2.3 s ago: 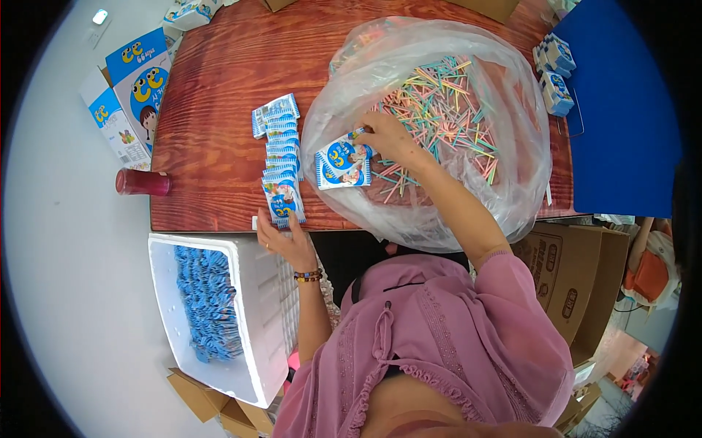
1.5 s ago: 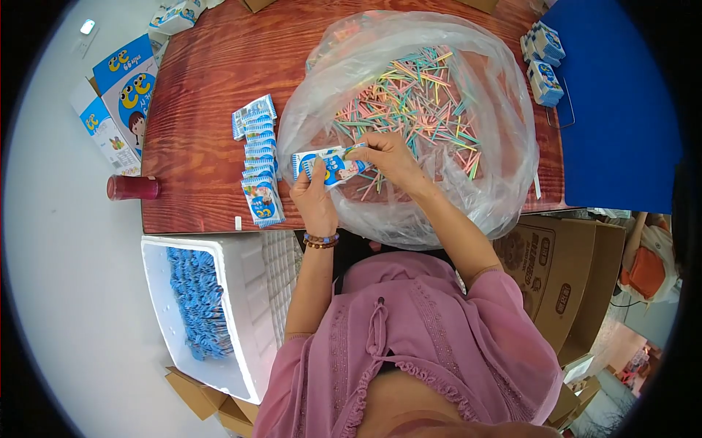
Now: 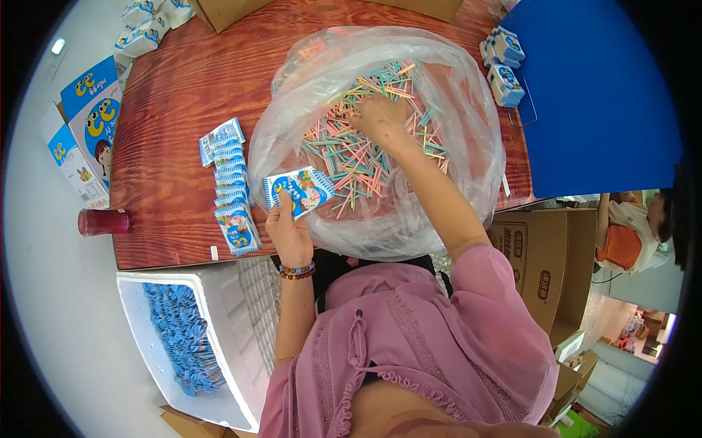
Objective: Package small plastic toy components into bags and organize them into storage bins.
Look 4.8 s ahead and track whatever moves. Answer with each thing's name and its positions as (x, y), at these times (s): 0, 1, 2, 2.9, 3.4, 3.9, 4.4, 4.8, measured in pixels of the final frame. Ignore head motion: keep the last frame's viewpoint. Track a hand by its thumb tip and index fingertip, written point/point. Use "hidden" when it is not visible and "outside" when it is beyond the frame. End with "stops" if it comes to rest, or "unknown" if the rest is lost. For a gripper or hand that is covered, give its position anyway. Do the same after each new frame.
right hand: (357, 119)/(367, 115) (384, 111)/(384, 99) (388, 115)/(390, 115) (380, 127)/(379, 114) (379, 125)/(385, 115) (393, 112)/(390, 106) (384, 119)/(384, 116) (385, 118)/(382, 117)

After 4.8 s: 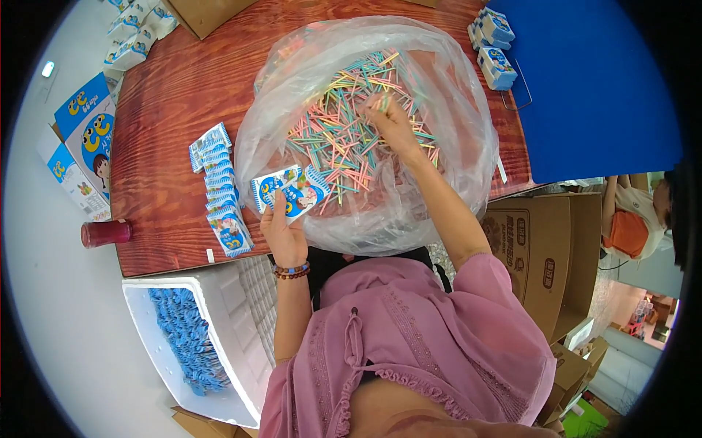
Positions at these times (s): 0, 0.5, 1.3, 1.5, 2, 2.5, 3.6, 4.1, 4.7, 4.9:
blue-and-white pouch: (304, 192) (313, 179) (321, 168) (323, 165) (321, 167) (320, 165) (272, 177) (233, 234) (233, 217) (233, 210)
bunch of pastel plastic sticks: (382, 104) (396, 103) (376, 111) (374, 121) (356, 137) (336, 146) hidden hidden hidden hidden
left hand: (279, 196)/(281, 187) (289, 181)/(295, 177) (295, 168)/(306, 170) (297, 167)/(307, 169) (295, 168)/(309, 165) (294, 167)/(307, 160) (275, 185)/(269, 175) (247, 243)/(208, 248) (253, 214)/(206, 222) (251, 208)/(209, 212)
right hand: (368, 111)/(366, 110) (393, 93)/(380, 97) (379, 94)/(361, 96) (382, 106)/(365, 106) (362, 127)/(346, 125) (348, 131)/(328, 138) (288, 169)/(285, 169) (236, 219)/(236, 221) (287, 146)/(284, 133) (223, 145)/(213, 131)

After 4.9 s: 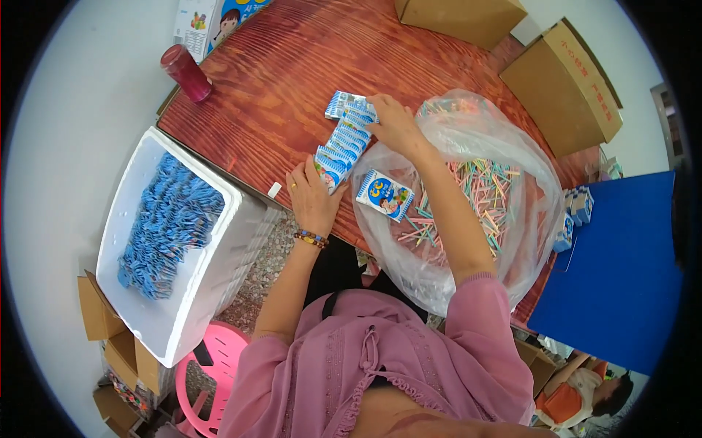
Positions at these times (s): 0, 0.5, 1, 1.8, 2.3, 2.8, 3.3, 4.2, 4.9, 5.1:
batch of filled blue-and-white pouches: (344, 148) (333, 154) (323, 174) (325, 178) (326, 169) (327, 160) (328, 160) (136, 293) (124, 292) (129, 290)
left hand: (342, 185)/(309, 155) (342, 183)/(309, 153) (340, 188)/(300, 156) (347, 190)/(313, 155) (360, 190)/(301, 146) (361, 187)/(305, 137) (352, 185)/(307, 155) (154, 331)/(138, 332) stops
right hand: (371, 120)/(372, 102) (338, 132)/(341, 121) (331, 149)/(340, 149) (323, 178)/(334, 164) (330, 174)/(336, 156) (332, 169)/(336, 151) (333, 158)/(341, 139) (142, 272)/(142, 267) (126, 277)/(128, 275) (130, 278)/(135, 269)

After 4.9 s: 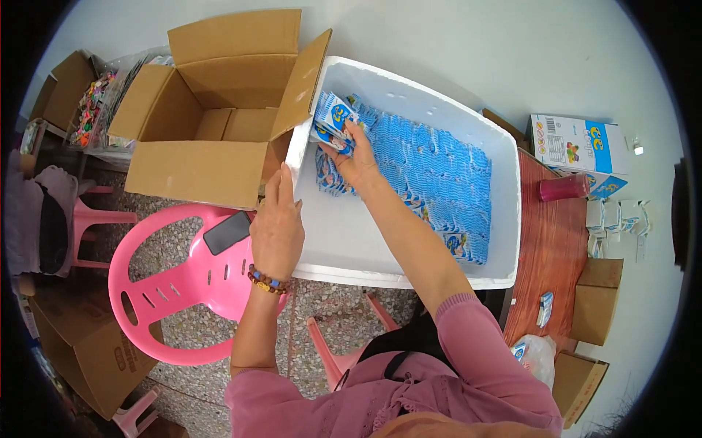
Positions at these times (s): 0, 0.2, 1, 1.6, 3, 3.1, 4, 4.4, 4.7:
batch of filled blue-and-white pouches: (336, 123) (333, 128) (337, 128) (333, 127) (324, 138) stops
left hand: (293, 206)/(283, 166) (294, 206)/(281, 168) (298, 205)/(281, 163) (307, 206)/(287, 167) stops
right hand: (349, 119)/(340, 115) (343, 123)/(346, 123) (322, 138)/(343, 131) (314, 136)/(334, 124) (320, 152)/(319, 129) (320, 142)/(319, 124) (320, 185)/(321, 182) (329, 177)/(325, 176) (324, 167)/(322, 166)

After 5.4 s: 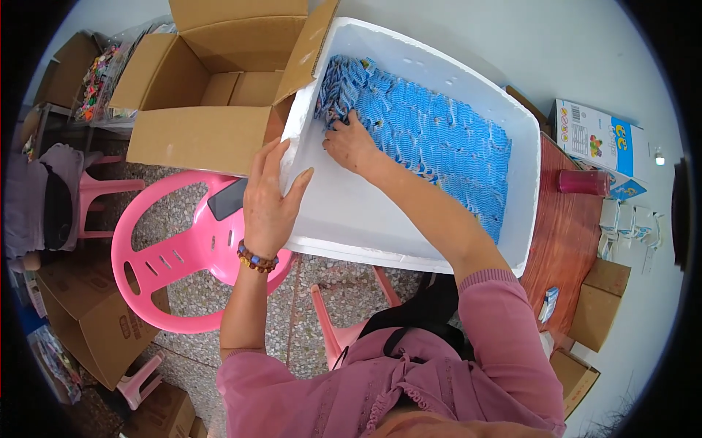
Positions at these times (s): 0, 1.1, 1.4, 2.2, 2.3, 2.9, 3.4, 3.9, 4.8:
stack of empty blue-and-white pouches: hidden (517, 354) (517, 357) (526, 373) (525, 375) (525, 368) (525, 367) (527, 371) (521, 360)
blue-and-white pouch: hidden hidden hidden (521, 354) (519, 358) (502, 369) (502, 369) (504, 378) (500, 364)
left hand: (306, 173)/(286, 144) (514, 333)/(520, 331) (506, 335)/(519, 332) (518, 351)/(518, 350) (517, 355)/(518, 353) (507, 362)/(510, 361) (512, 360)/(513, 359) (513, 366)/(511, 368) (512, 354)/(511, 355)
right hand: (335, 148)/(334, 147) (503, 352)/(506, 354) (504, 349)/(506, 351) (516, 365)/(511, 367) (514, 369)/(509, 371) (501, 375)/(500, 372) (501, 389)/(508, 386) (496, 387)/(502, 382) (480, 395)/(491, 392)

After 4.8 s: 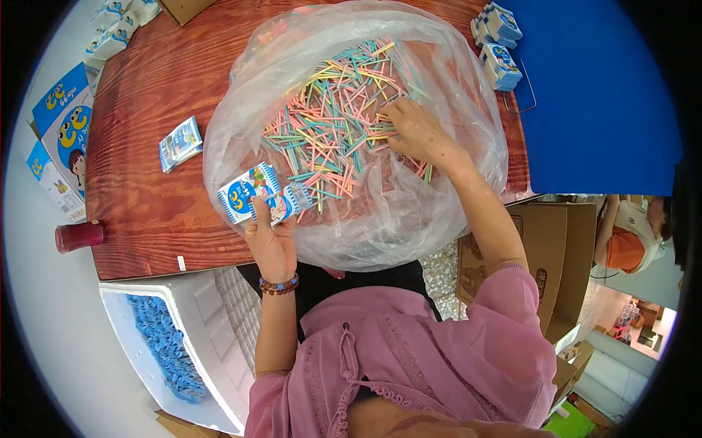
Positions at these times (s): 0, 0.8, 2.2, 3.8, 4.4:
blue-and-white pouch: (283, 205) (287, 205) (318, 171) (309, 181) (301, 181)
bunch of pastel plastic sticks: (384, 120) (406, 105) (366, 154) (328, 159) (315, 157)
yellow plastic stick: hidden hidden hidden (408, 132) (333, 158)
left hand: (254, 204)/(262, 193) (262, 205)/(268, 192) (291, 171)/(309, 163) (286, 180)/(304, 169) (271, 184)/(290, 170)
right hand: (395, 138)/(387, 115) (392, 111)/(387, 106) (366, 149)/(360, 137) (411, 143)/(410, 140) (327, 169)/(319, 160)

